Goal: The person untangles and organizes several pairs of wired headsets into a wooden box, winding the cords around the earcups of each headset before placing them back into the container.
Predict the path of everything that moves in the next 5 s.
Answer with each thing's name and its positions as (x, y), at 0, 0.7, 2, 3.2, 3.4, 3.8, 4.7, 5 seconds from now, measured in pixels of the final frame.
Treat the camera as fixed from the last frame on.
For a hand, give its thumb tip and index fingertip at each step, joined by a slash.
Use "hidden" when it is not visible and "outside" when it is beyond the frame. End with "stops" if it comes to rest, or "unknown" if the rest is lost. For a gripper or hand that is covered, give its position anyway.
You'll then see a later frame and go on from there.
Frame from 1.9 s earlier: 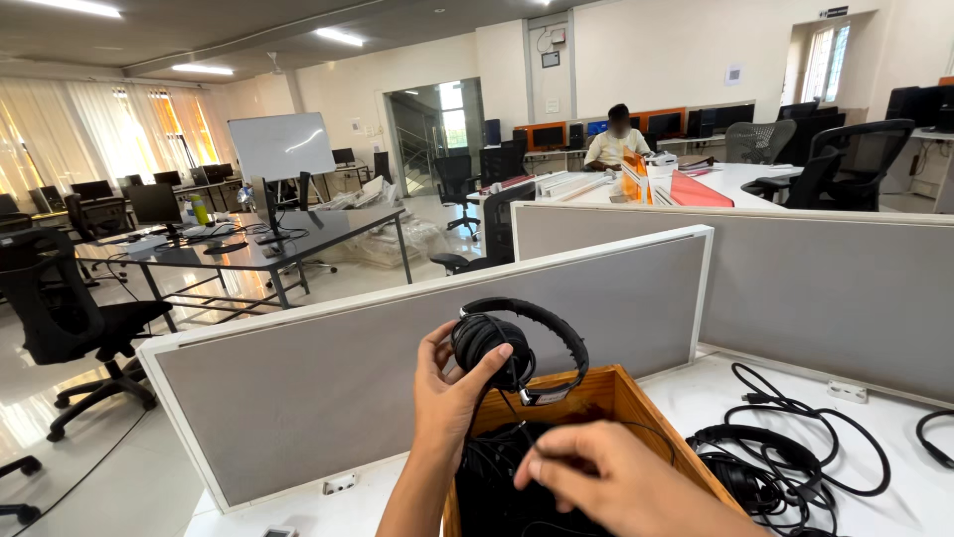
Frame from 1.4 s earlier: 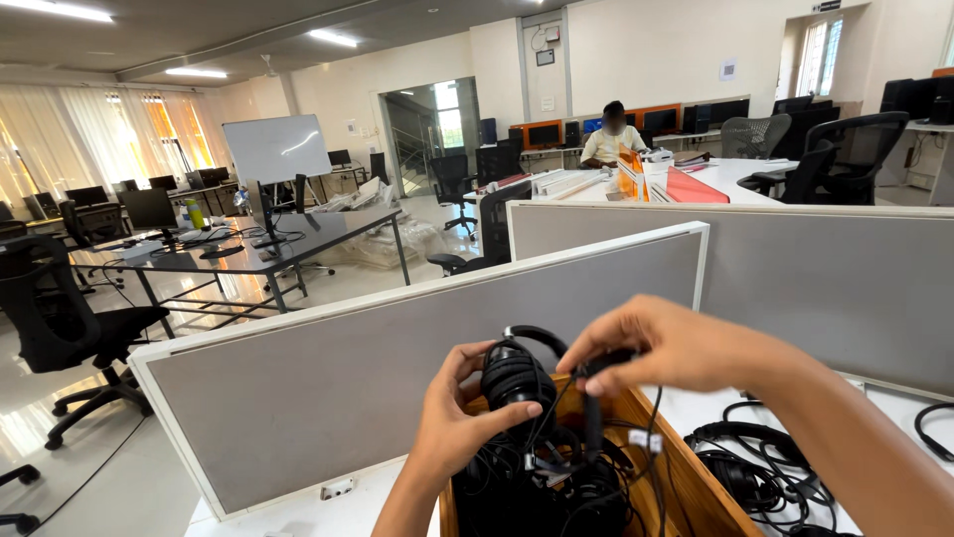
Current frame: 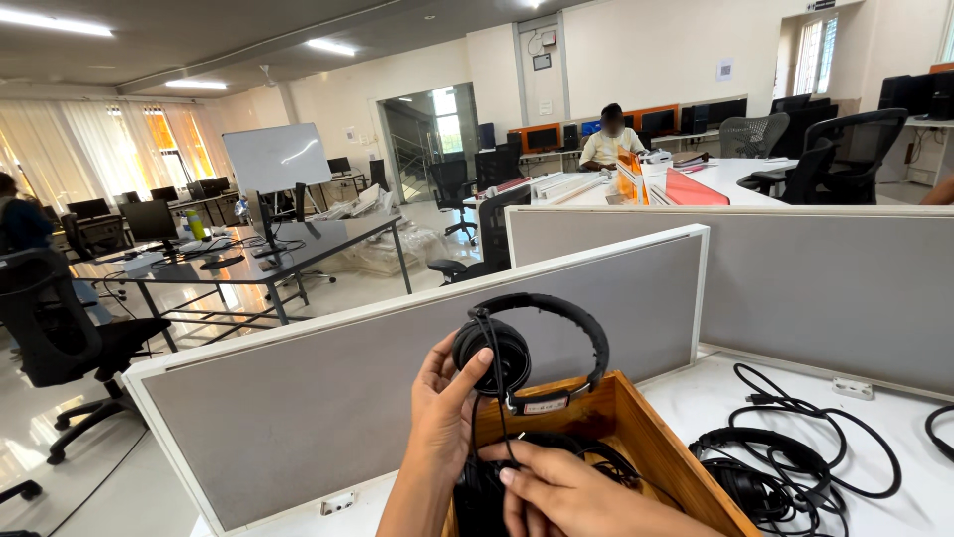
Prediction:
black wired headset: (522, 355) (541, 400) (535, 377) (542, 408) (515, 396) (501, 392) (552, 437) (522, 386)
left hand: (483, 354)/(465, 333) (533, 425)/(500, 365) (487, 381)/(486, 352) (536, 418)/(502, 375) (513, 405)/(473, 374) (479, 398)/(452, 376) (484, 442)/(516, 380) (483, 405)/(464, 360)
right hand: (506, 473)/(482, 469) (597, 374)/(592, 387) (514, 481)/(515, 491) (548, 414)/(550, 412) (540, 428)/(549, 425) (569, 484)/(573, 482) (540, 387)/(526, 401) (510, 466)/(506, 488)

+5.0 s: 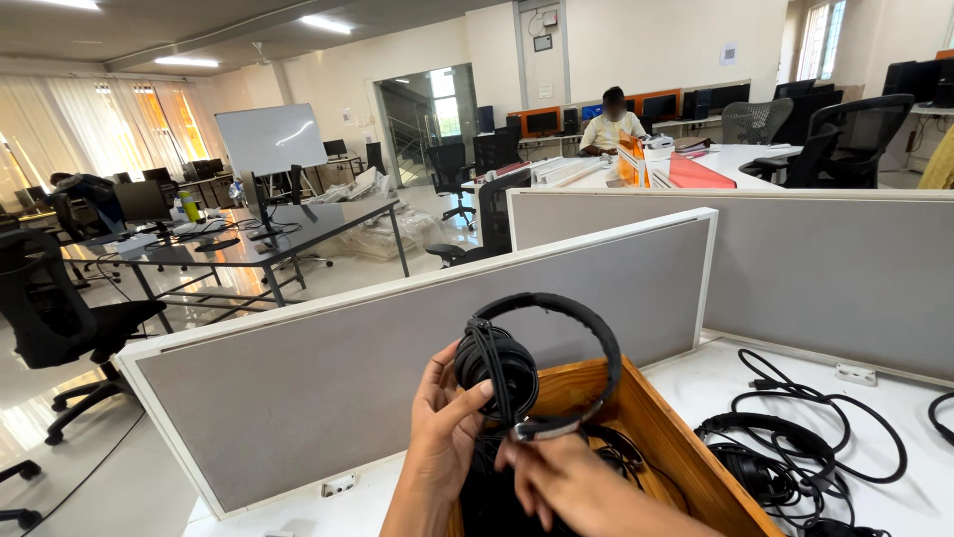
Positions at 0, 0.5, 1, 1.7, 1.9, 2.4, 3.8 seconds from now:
black wired headset: (525, 367) (518, 382) (559, 418) (533, 416) (528, 418) (520, 416) (523, 396)
left hand: (485, 386)/(465, 342) (503, 404)/(465, 350) (511, 425)/(512, 368) (510, 405)/(497, 385) (512, 407)/(497, 388) (510, 403)/(479, 389) (505, 394)/(463, 377)
right hand: (511, 447)/(507, 468) (556, 430)/(552, 437) (571, 377)/(559, 374) (562, 415)/(540, 400) (550, 425)/(542, 406) (550, 435)/(558, 436) (565, 411)/(571, 395)

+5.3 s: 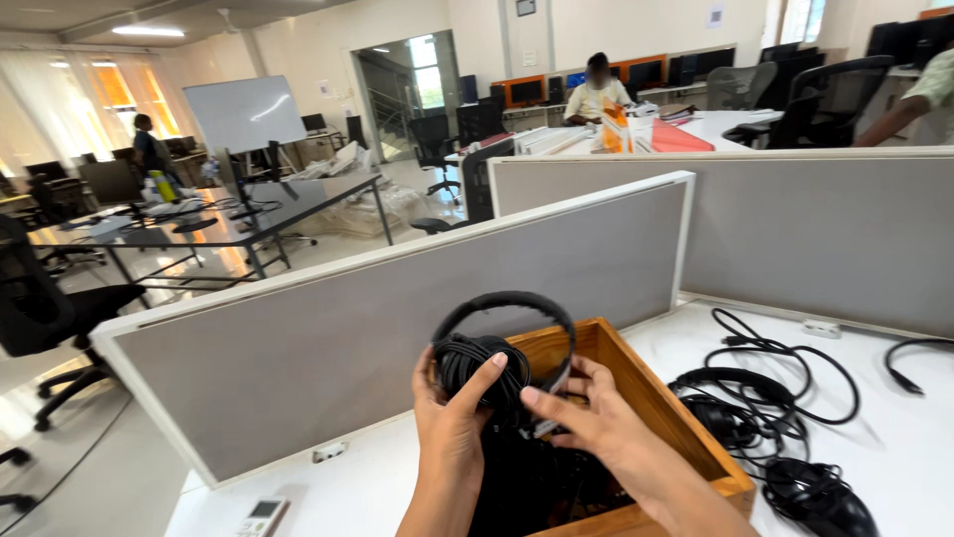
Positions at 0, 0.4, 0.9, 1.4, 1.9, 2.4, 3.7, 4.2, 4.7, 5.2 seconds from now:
black wired headset: (499, 362) (575, 352) (708, 335) (787, 390) (764, 444) (752, 429) stops
black wired headset: hidden hidden hidden (519, 420) (519, 420) (509, 415) (508, 425) (489, 369) (489, 352) (527, 363)
left hand: (496, 360)/(436, 345) (538, 332)/(483, 331) (642, 365)/(608, 327) (513, 410)/(503, 385) (474, 419)/(470, 395) (494, 436)/(446, 411) (469, 449)/(459, 419) (454, 400)/(442, 365) (482, 410)/(451, 379) (467, 407)/(475, 361)
right hand: (536, 393)/(565, 362) (589, 378)/(628, 319) (765, 372)/(748, 329) (840, 438)/(840, 407) (791, 483)/(838, 446) (535, 389)/(575, 393) (511, 440)/(504, 407) (514, 404)/(498, 359) (516, 394)/(476, 375) (532, 406)/(485, 361)

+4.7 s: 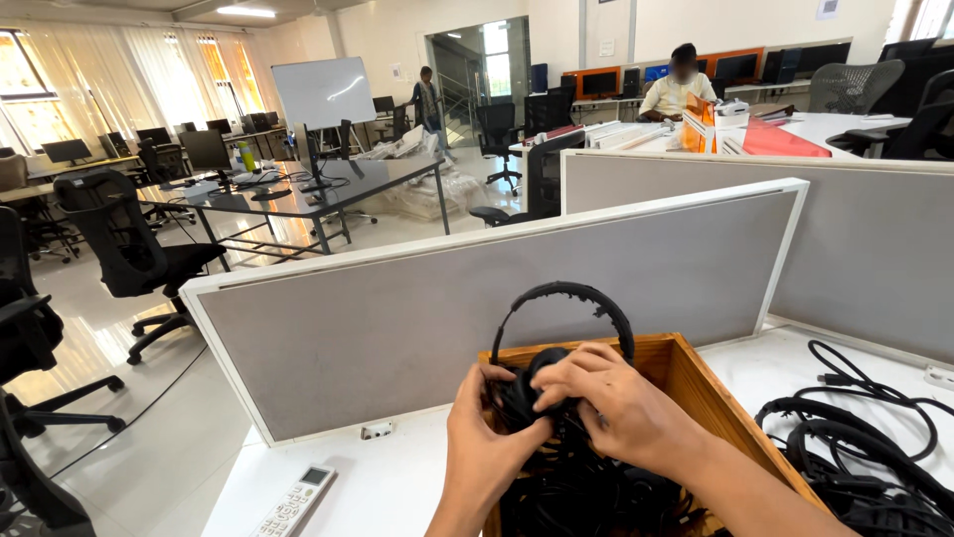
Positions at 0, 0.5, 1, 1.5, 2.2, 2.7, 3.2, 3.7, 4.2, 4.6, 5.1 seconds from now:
black wired headset: (559, 358) (600, 375) (611, 393) (605, 389) (603, 421) (621, 396) (632, 405) (599, 355) (566, 340) (566, 344) (564, 329)
left hand: (546, 419)/(514, 381) (528, 412)/(540, 364) (549, 420)/(548, 358) (528, 399)/(514, 353) (527, 383)/(542, 368) (519, 378)/(536, 378) (619, 436)/(580, 373) (560, 360)/(557, 372) (524, 338)/(525, 363) (504, 335)/(542, 364) (542, 342)/(526, 371)
right hand: (584, 407)/(544, 382) (602, 423)/(554, 367) (593, 427)/(569, 372) (597, 423)/(570, 366) (596, 421)/(569, 370) (630, 336)/(641, 344) (637, 357)/(644, 313) (678, 390)/(616, 283) (629, 320)/(606, 331) (603, 413)/(577, 337) (613, 329)/(578, 339)

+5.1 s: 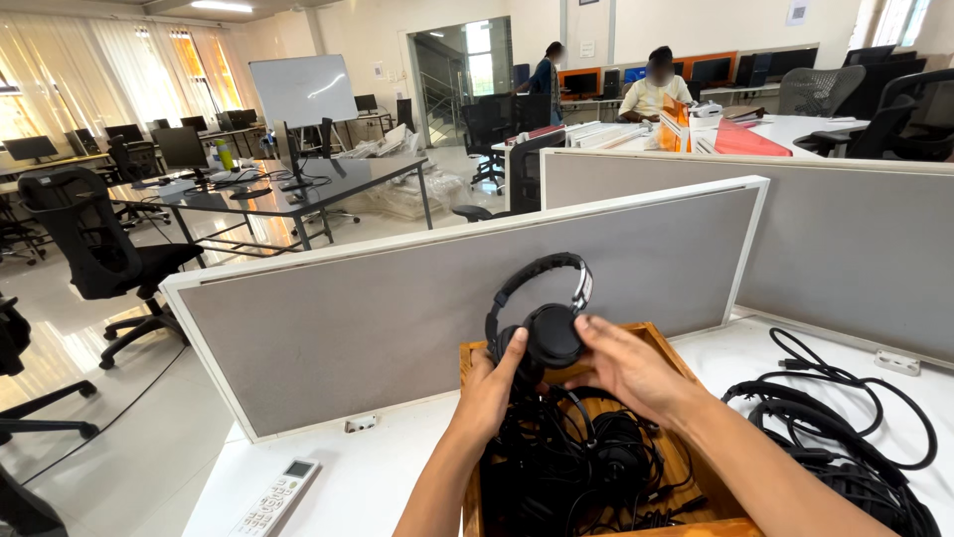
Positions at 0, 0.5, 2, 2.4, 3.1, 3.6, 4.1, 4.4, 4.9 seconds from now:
black wired headset: (540, 318) (546, 328) (466, 305) (482, 282) (540, 322) (550, 332) (576, 368) (599, 390) (581, 389)
left hand: (519, 330)/(506, 360) (534, 341)/(534, 359) (440, 322)/(475, 330) (450, 299)/(499, 303) (506, 308)/(501, 309) (549, 344)/(511, 296) (557, 396)/(554, 320) (556, 401)/(570, 332) (525, 379)/(539, 322)
right hand: (584, 317)/(553, 327) (563, 348)/(552, 339) (607, 359)/(612, 348) (550, 398)/(543, 390) (553, 392)/(560, 393) (590, 439)/(612, 456) (632, 345)/(624, 340) (594, 304)/(585, 301) (567, 322)/(558, 325)

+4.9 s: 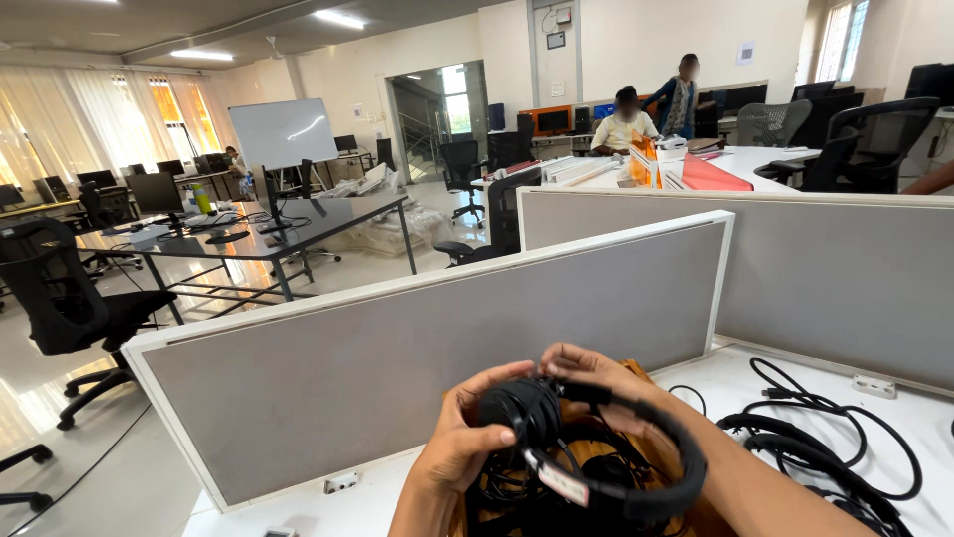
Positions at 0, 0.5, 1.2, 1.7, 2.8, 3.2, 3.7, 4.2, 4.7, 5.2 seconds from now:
black wired headset: (574, 440) (536, 349) (511, 365) (580, 407) (548, 373) (532, 360) (507, 344) (512, 344) (533, 357) (553, 370)
left hand: (515, 436)/(526, 371) (508, 362)/(488, 320) (519, 387)/(484, 329) (548, 423)/(545, 356) (531, 388)/(505, 336) (514, 370)/(487, 330) (481, 359)/(458, 335) (481, 360)/(460, 338) (503, 372)/(488, 340) (515, 375)/(505, 341)
right hand: (555, 368)/(546, 371) (526, 446)/(518, 449) (577, 438)/(593, 459) (573, 340)/(576, 349) (549, 496)/(549, 458) (549, 430)/(553, 432) (633, 434)/(620, 407) (772, 375)/(749, 390) (770, 432)/(747, 441) (628, 454)/(652, 429)

